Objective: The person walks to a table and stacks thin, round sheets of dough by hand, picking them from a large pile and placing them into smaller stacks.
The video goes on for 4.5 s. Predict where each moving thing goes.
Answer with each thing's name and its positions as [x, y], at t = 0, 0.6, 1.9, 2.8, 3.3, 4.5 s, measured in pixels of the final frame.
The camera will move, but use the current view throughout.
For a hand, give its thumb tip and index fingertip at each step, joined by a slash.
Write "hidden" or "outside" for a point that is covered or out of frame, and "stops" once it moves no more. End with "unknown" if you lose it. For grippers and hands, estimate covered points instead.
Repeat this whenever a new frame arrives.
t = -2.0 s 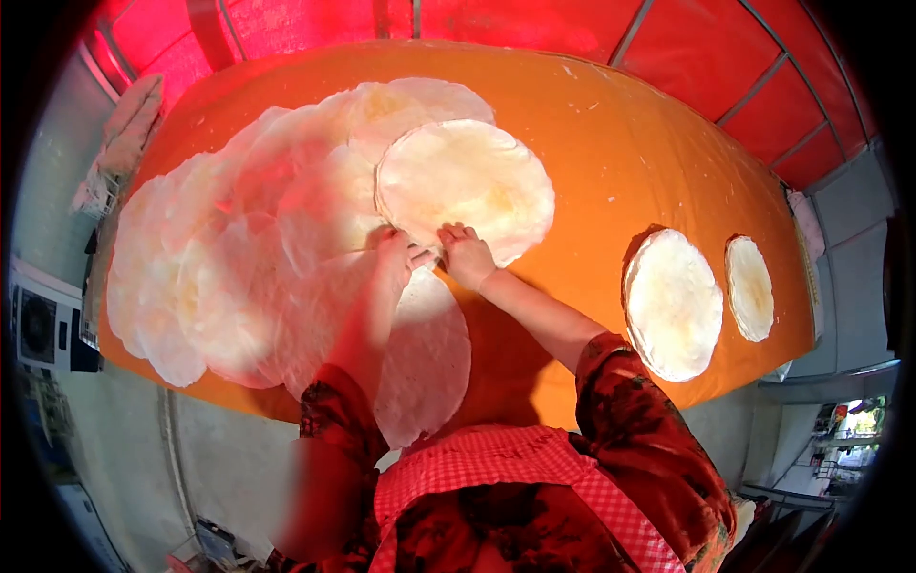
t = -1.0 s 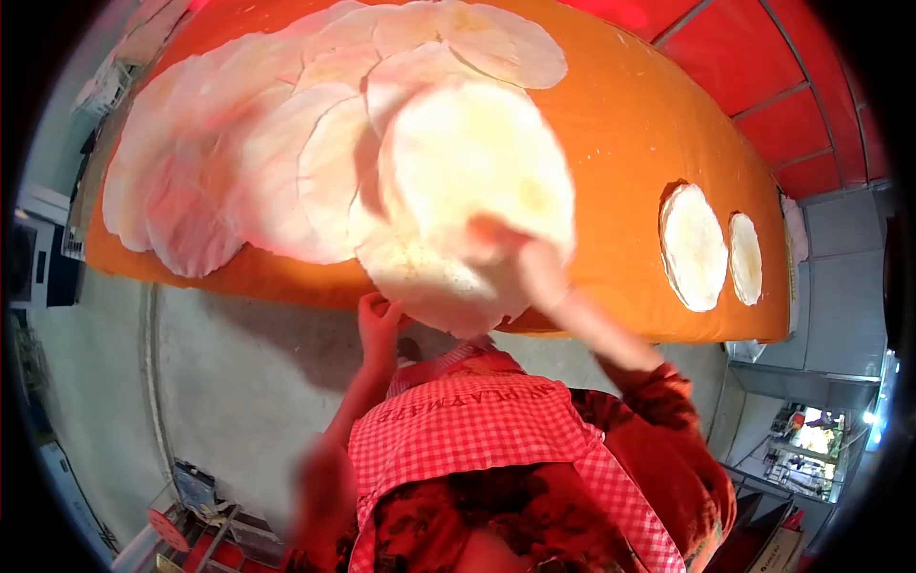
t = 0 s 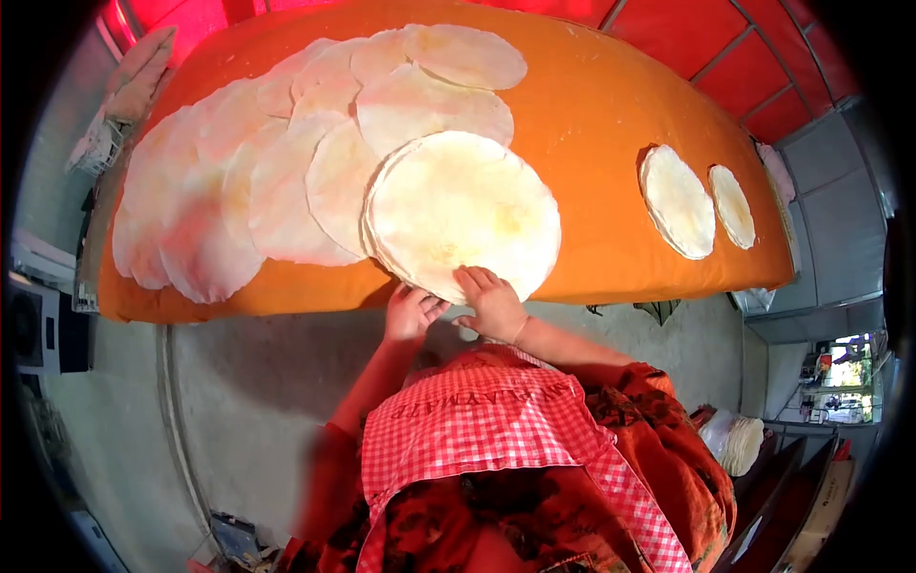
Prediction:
thick stack of round dough sheets: [462, 215] [506, 85] [476, 41] [466, 1] [438, 87] [400, 139]
thin round dough sheet: [434, 107] [434, 107] [434, 107] [434, 107] [414, 131] hidden
thin round dough sheet: [341, 186] [341, 186] [341, 186] [341, 186] [341, 186] [380, 235]
left hand: [424, 284]/[426, 273] [453, 156]/[457, 155] [438, 67]/[443, 67] [381, 146]/[361, 148] [385, 150]/[386, 159] [338, 235]/[326, 230]
right hand: [468, 307]/[459, 271] [545, 58]/[544, 55] [464, 69]/[464, 65] [490, 15]/[486, 15] [456, 131]/[445, 123] [424, 199]/[417, 195]

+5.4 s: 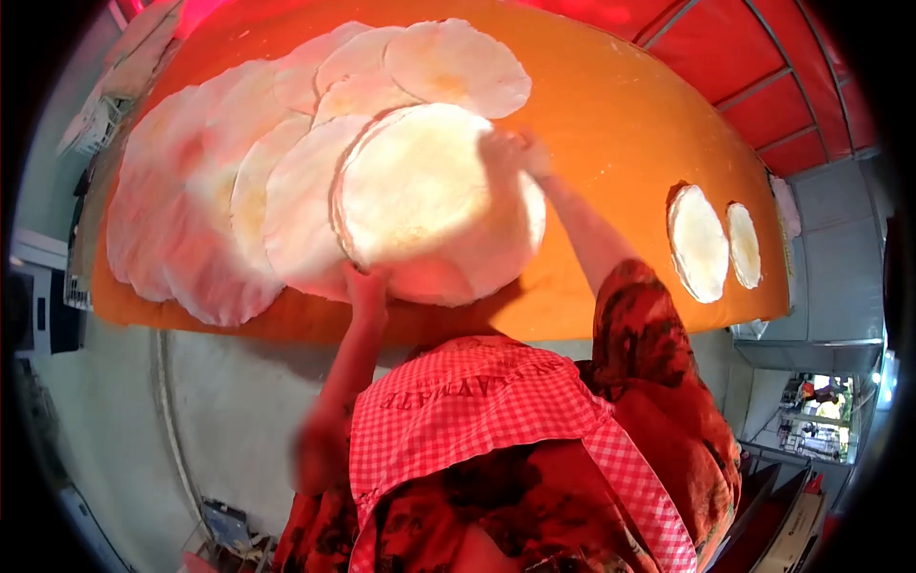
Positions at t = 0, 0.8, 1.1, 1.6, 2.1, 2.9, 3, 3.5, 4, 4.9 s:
thick stack of round dough sheets: [439, 203] [436, 207] [439, 207] [441, 206] [521, 194] [588, 220] [588, 218] [586, 216] [567, 216] [575, 220]
left hand: [386, 266]/[367, 259] [376, 246]/[367, 239] [378, 244]/[366, 238] [394, 245]/[382, 225] [507, 222]/[488, 197] [540, 239]/[524, 229] [531, 241]/[516, 229] [530, 214]/[521, 198] [502, 228]/[492, 226] [508, 209]/[500, 211]
right hand: [503, 139]/[507, 137] [540, 178]/[537, 175] [544, 206]/[541, 200] [459, 194]/[476, 173] [447, 123]/[445, 106] [632, 251]/[623, 244] [647, 244]/[633, 237] [632, 231]/[622, 224] [631, 205]/[620, 210] [625, 253]/[626, 249]

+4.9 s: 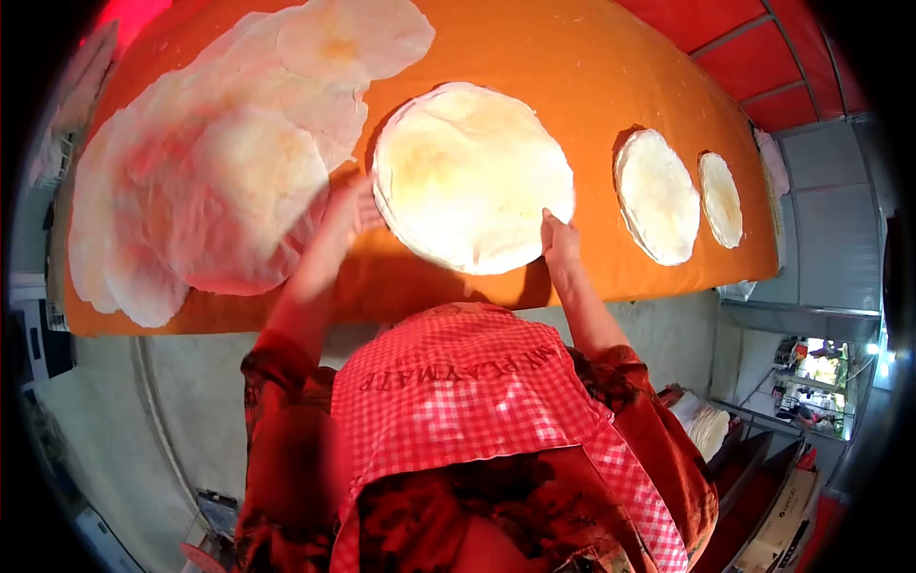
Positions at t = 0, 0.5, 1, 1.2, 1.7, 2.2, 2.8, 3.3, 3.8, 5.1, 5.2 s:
thick stack of round dough sheets: [472, 178] [462, 182] [460, 182] [457, 180] [459, 190] [479, 180] [482, 183] [480, 183] [479, 181] [665, 201] [663, 199]
left hand: [378, 176]/[378, 179] [394, 214]/[383, 192] [383, 211]/[382, 184] [368, 192]/[363, 183] [395, 202]/[381, 200] [408, 192]/[402, 181] [409, 197]/[404, 189] [410, 200]/[405, 185] [404, 199]/[399, 187] [637, 178]/[635, 171] [636, 183]/[633, 176]
right hand: [547, 211]/[551, 205] [572, 205]/[545, 212] [569, 163]/[548, 170] [539, 163]/[533, 161] [534, 166]/[535, 175] [554, 169]/[553, 165] [564, 200]/[560, 206] [549, 207]/[554, 201] [554, 201]/[554, 201] [697, 232]/[698, 227] [693, 232]/[694, 227]

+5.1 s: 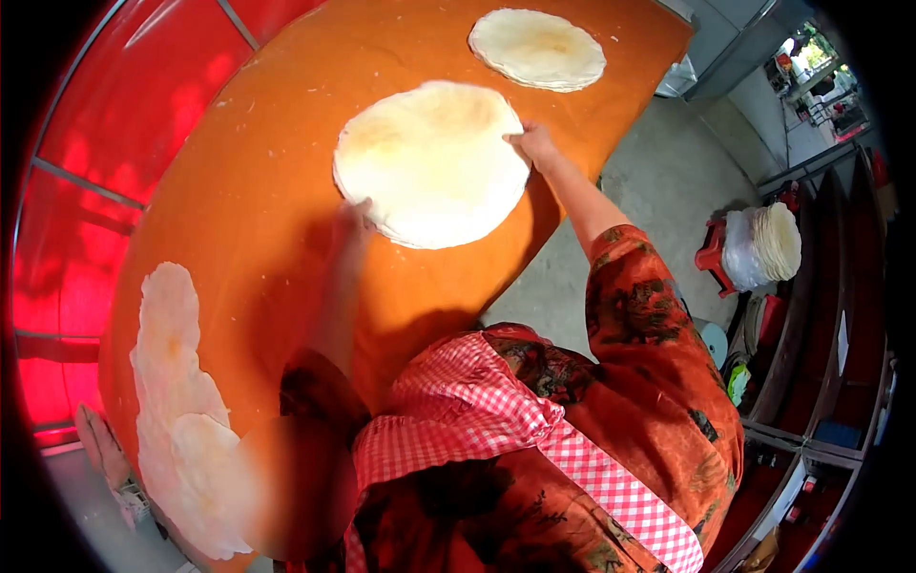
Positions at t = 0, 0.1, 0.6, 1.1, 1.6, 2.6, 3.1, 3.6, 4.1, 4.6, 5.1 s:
thick stack of round dough sheets: [431, 163] [428, 163] [429, 165] [422, 168] [417, 173] [424, 158] [424, 160] [425, 157] [379, 185] [371, 205] [364, 208]
left hand: [366, 200]/[364, 191] [368, 206]/[366, 198] [373, 215]/[368, 210] [378, 222]/[369, 219] [290, 270]/[301, 261] [341, 141]/[342, 141] [381, 239]/[373, 236] [383, 216]/[383, 220] [283, 192]/[289, 195] [279, 211]/[284, 211] [294, 289]/[293, 284]
right hand: [505, 137]/[504, 128] [502, 141]/[503, 132] [504, 139]/[502, 132] [498, 136]/[511, 114] [515, 166]/[527, 156] [538, 150]/[521, 152] [474, 104]/[491, 110] [472, 106]/[482, 113] [438, 191]/[439, 196] [450, 216]/[456, 216] [432, 181]/[453, 172]

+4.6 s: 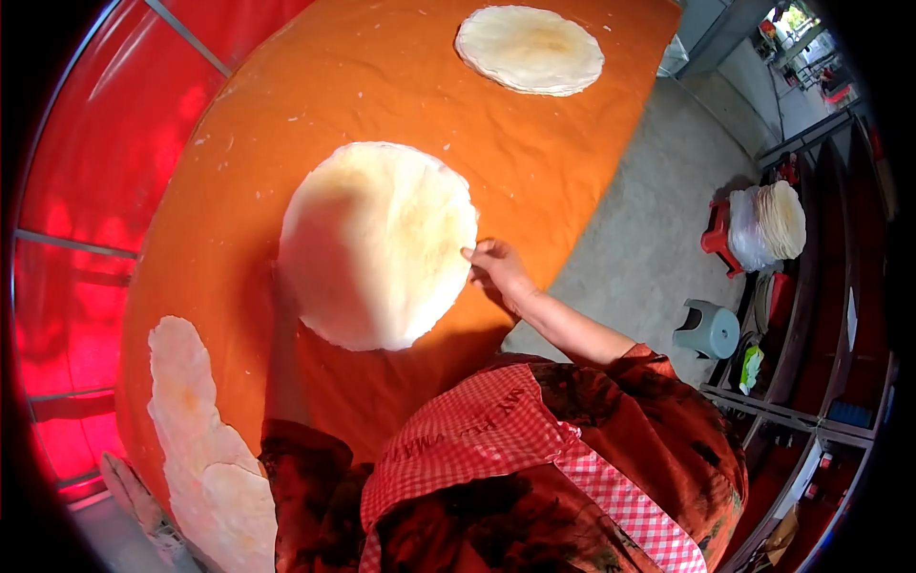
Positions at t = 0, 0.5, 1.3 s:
left hand: [280, 259]/[285, 258] [309, 341]/[307, 336] [323, 351]/[313, 346]
right hand: [466, 254]/[471, 252] [441, 215]/[462, 201] [469, 200]/[474, 203]

